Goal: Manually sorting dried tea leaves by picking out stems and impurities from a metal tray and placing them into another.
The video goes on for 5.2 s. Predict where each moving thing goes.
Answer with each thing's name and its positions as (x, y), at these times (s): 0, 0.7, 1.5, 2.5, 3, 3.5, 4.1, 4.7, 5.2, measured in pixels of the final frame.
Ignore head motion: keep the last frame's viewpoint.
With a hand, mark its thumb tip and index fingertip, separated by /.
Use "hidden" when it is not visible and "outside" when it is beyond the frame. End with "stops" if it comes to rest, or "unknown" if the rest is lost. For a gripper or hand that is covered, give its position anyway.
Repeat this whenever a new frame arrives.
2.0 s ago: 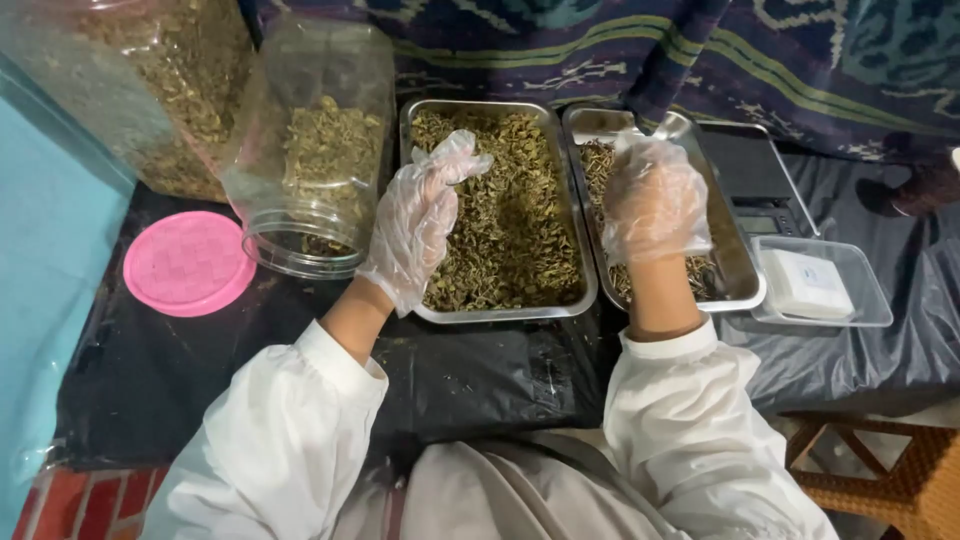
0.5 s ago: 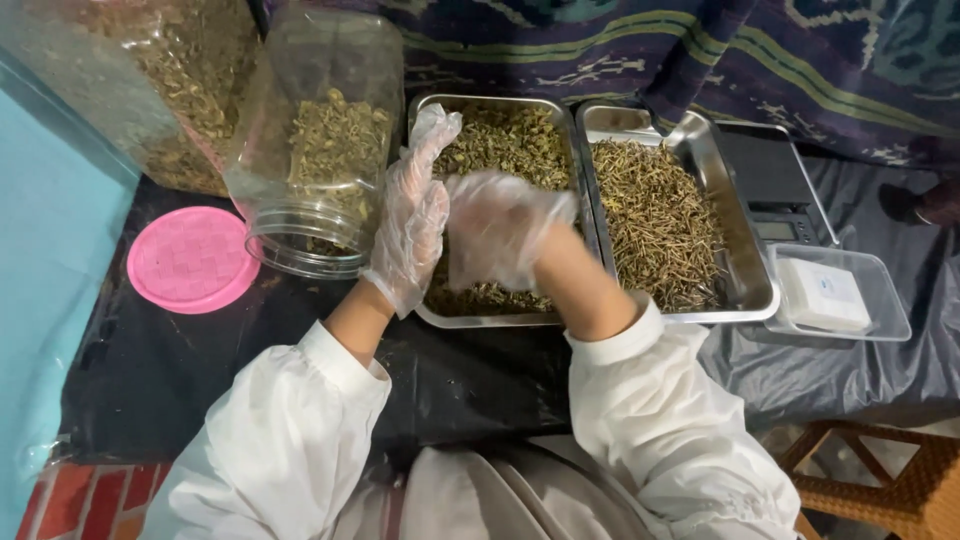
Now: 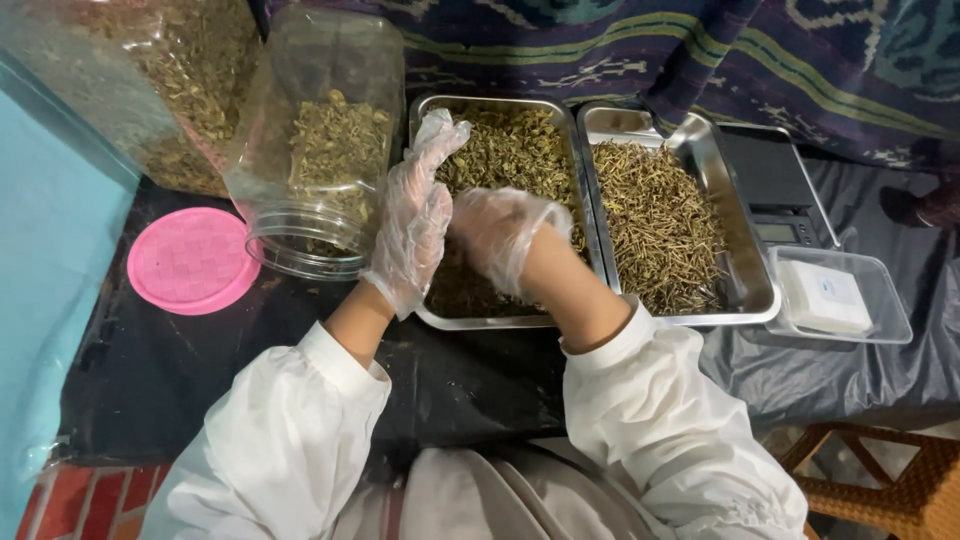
left hand: (445, 185)/(465, 132) (445, 185)/(472, 139) (450, 181)/(482, 150) (451, 181)/(474, 146) (444, 184)/(483, 155) (450, 188)/(482, 154) (445, 184)/(474, 145) (441, 177)/(446, 125) (447, 175)/(442, 124)
right hand: (453, 202)/(445, 188) (523, 188)/(524, 173) (553, 187)/(540, 179) (579, 240)/(556, 227) (665, 197)/(627, 178) (686, 154)/(697, 153) (676, 173)/(664, 152) (487, 117)/(477, 87) (475, 158)/(472, 124)

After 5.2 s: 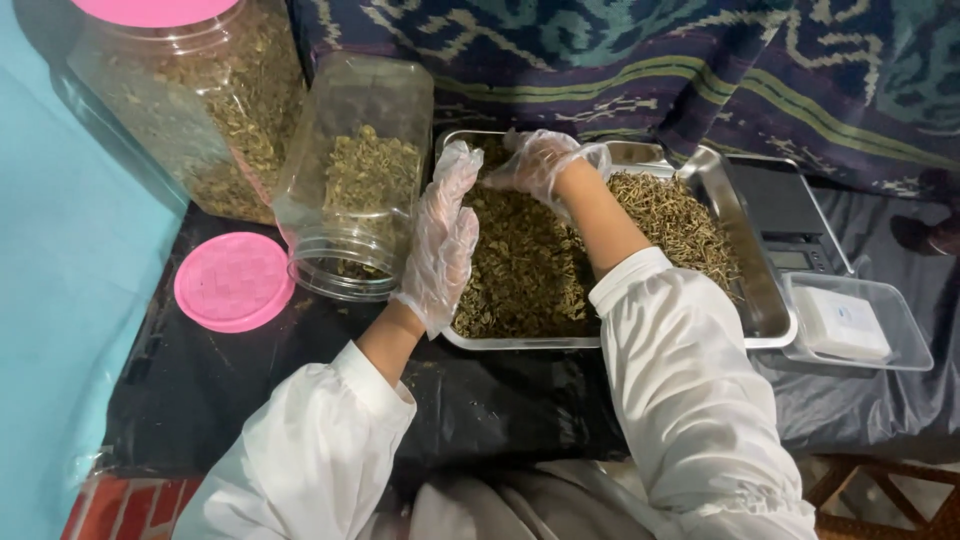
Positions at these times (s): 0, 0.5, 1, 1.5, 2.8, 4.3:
left hand: (481, 207)/(477, 161) (473, 206)/(480, 159) (474, 211)/(474, 166) (471, 215)/(473, 169) (475, 226)/(530, 230) (510, 215)/(512, 182)
right hand: (498, 190)/(495, 159) (492, 210)/(493, 190) (522, 160)/(532, 144) (542, 178)/(537, 160) (749, 165)/(643, 233) (548, 235)/(533, 232)

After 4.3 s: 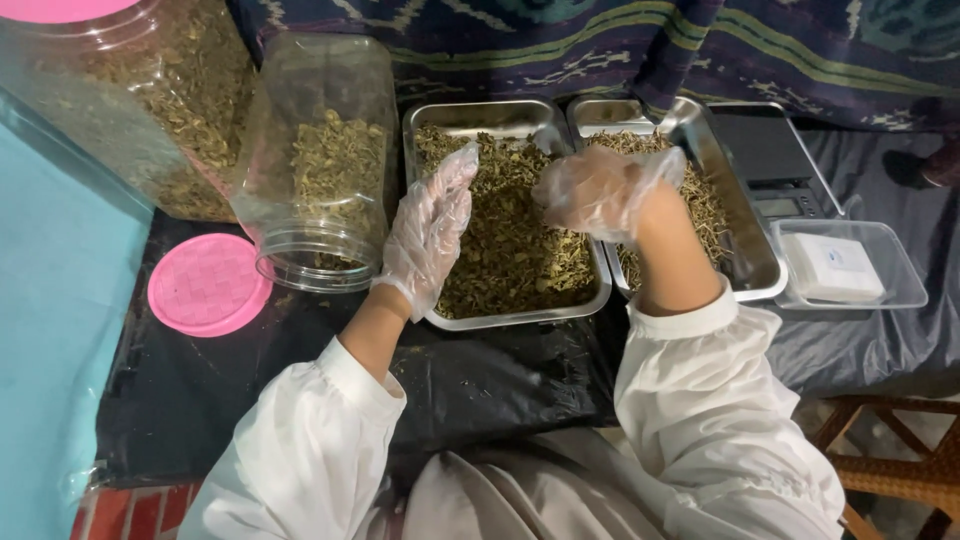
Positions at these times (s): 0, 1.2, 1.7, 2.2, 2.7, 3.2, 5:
left hand: (480, 184)/(481, 150) (453, 214)/(465, 170) (451, 214)/(464, 170) (447, 215)/(462, 169) (460, 208)/(469, 164) (466, 192)/(472, 156) (457, 190)/(480, 159)
right hand: (523, 202)/(509, 201) (604, 181)/(618, 216) (554, 202)/(549, 212) (606, 202)/(584, 186) (640, 207)/(607, 166) (626, 167)/(638, 166) (603, 301)/(593, 278)

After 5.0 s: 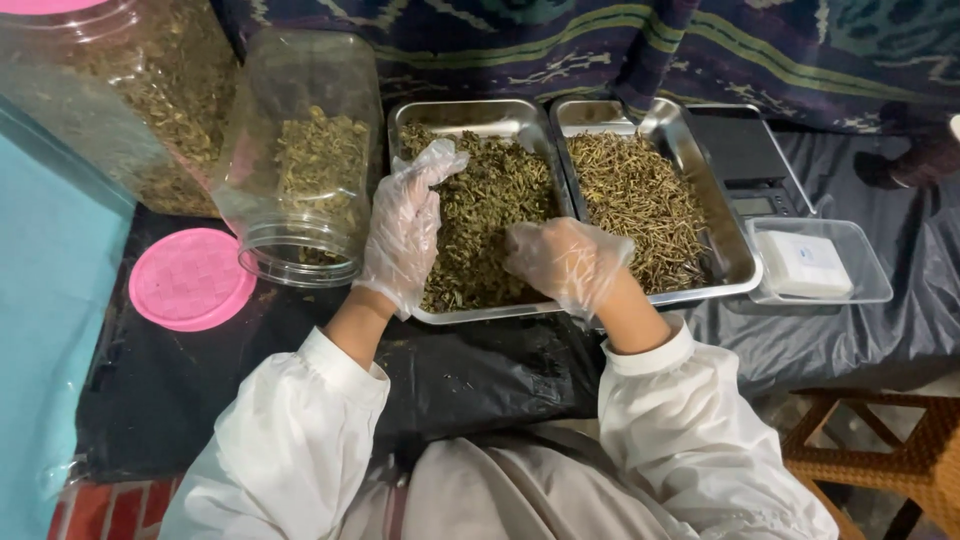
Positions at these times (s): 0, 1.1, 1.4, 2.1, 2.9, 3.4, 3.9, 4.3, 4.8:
small handful of dried green tea leaves: hidden hidden hidden hidden hidden hidden hidden (472, 172) (433, 205)
left hand: (441, 186)/(463, 155) (428, 177)/(437, 138) (433, 177)/(435, 145) (462, 193)/(460, 156) (426, 181)/(434, 136) (429, 183)/(429, 132) (429, 182)/(437, 139) (401, 171)/(453, 165) (407, 182)/(434, 171)
right hand: (584, 293)/(575, 271) (466, 186)/(439, 175) (522, 168)/(481, 150) (495, 168)/(481, 168) (460, 176)/(448, 175) (499, 150)/(480, 150) (530, 153)/(519, 151) (503, 177)/(476, 176) (513, 148)/(494, 150)

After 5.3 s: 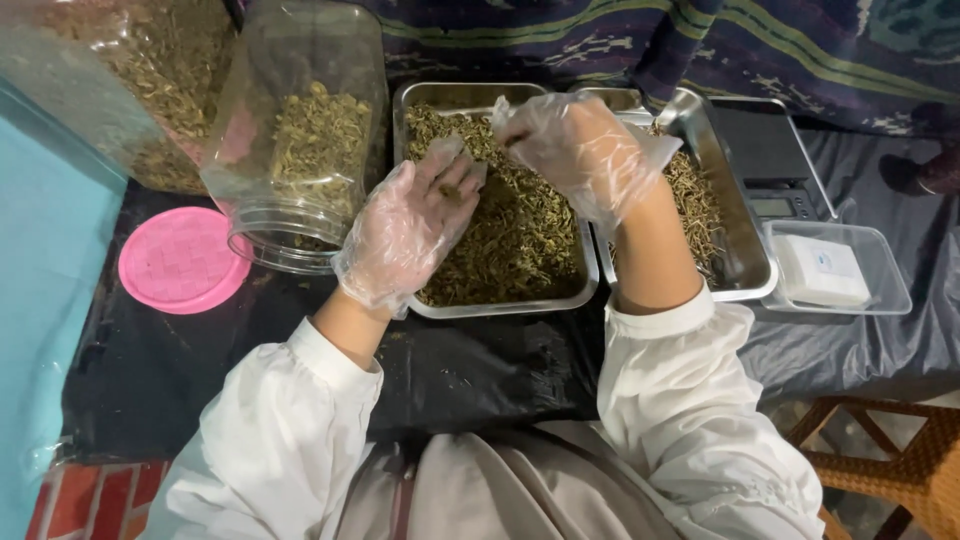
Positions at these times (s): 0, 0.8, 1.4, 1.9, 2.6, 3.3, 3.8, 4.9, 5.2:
small handful of dried green tea leaves: (449, 192) (456, 193) (434, 197) (427, 195) (430, 196) (458, 210) (438, 205) (431, 199) (432, 199)
left hand: (411, 160)/(451, 146) (403, 160)/(455, 141) (400, 164)/(434, 144) (391, 166)/(422, 145) (390, 166)/(425, 145) (411, 164)/(462, 154) (402, 166)/(441, 146) (393, 166)/(428, 147) (394, 169)/(429, 149)
right hand: (518, 147)/(499, 141) (520, 148)/(502, 145) (478, 199)/(471, 205) (566, 194)/(538, 198) (541, 233)/(542, 227) (494, 194)/(474, 185) (540, 155)/(531, 164) (550, 132)/(548, 124) (540, 182)/(526, 183)

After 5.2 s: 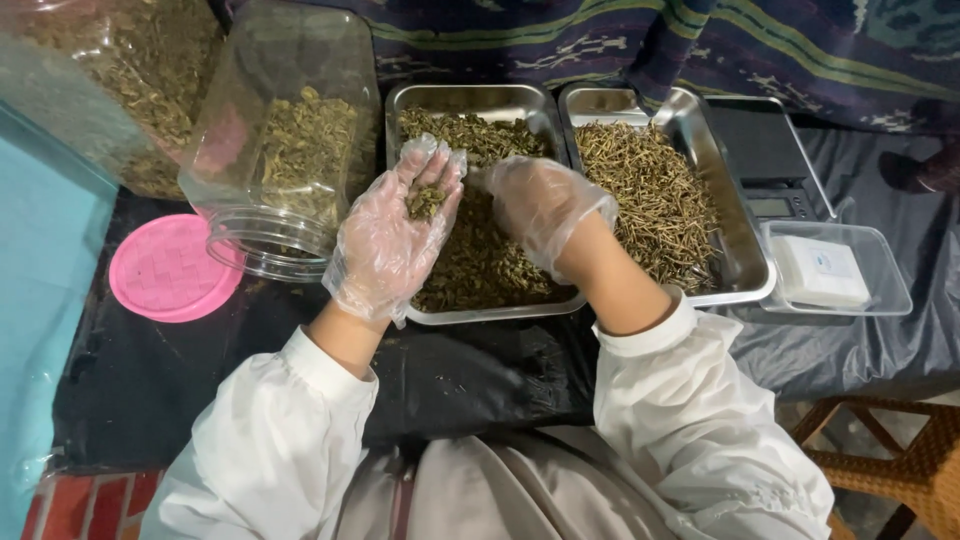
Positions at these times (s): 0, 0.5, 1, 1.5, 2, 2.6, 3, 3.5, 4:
small handful of dried green tea leaves: (425, 201) (426, 204) (431, 204) (445, 213) (455, 219) (459, 221) (448, 234) (447, 216) (364, 348)
left hand: (385, 171)/(421, 150) (389, 169)/(425, 149) (391, 168)/(429, 149) (407, 172)/(450, 156) (421, 191)/(458, 174) (424, 191)/(449, 181) (417, 184)/(438, 194) (418, 172)/(451, 160) (374, 325)/(375, 286)
right hand: (534, 182)/(520, 183) (531, 164)/(511, 157) (553, 139)/(526, 138) (554, 129)/(512, 140) (507, 130)/(454, 171) (531, 159)/(466, 183) (452, 219)/(430, 220) (516, 173)/(493, 176) (598, 237)/(572, 233)

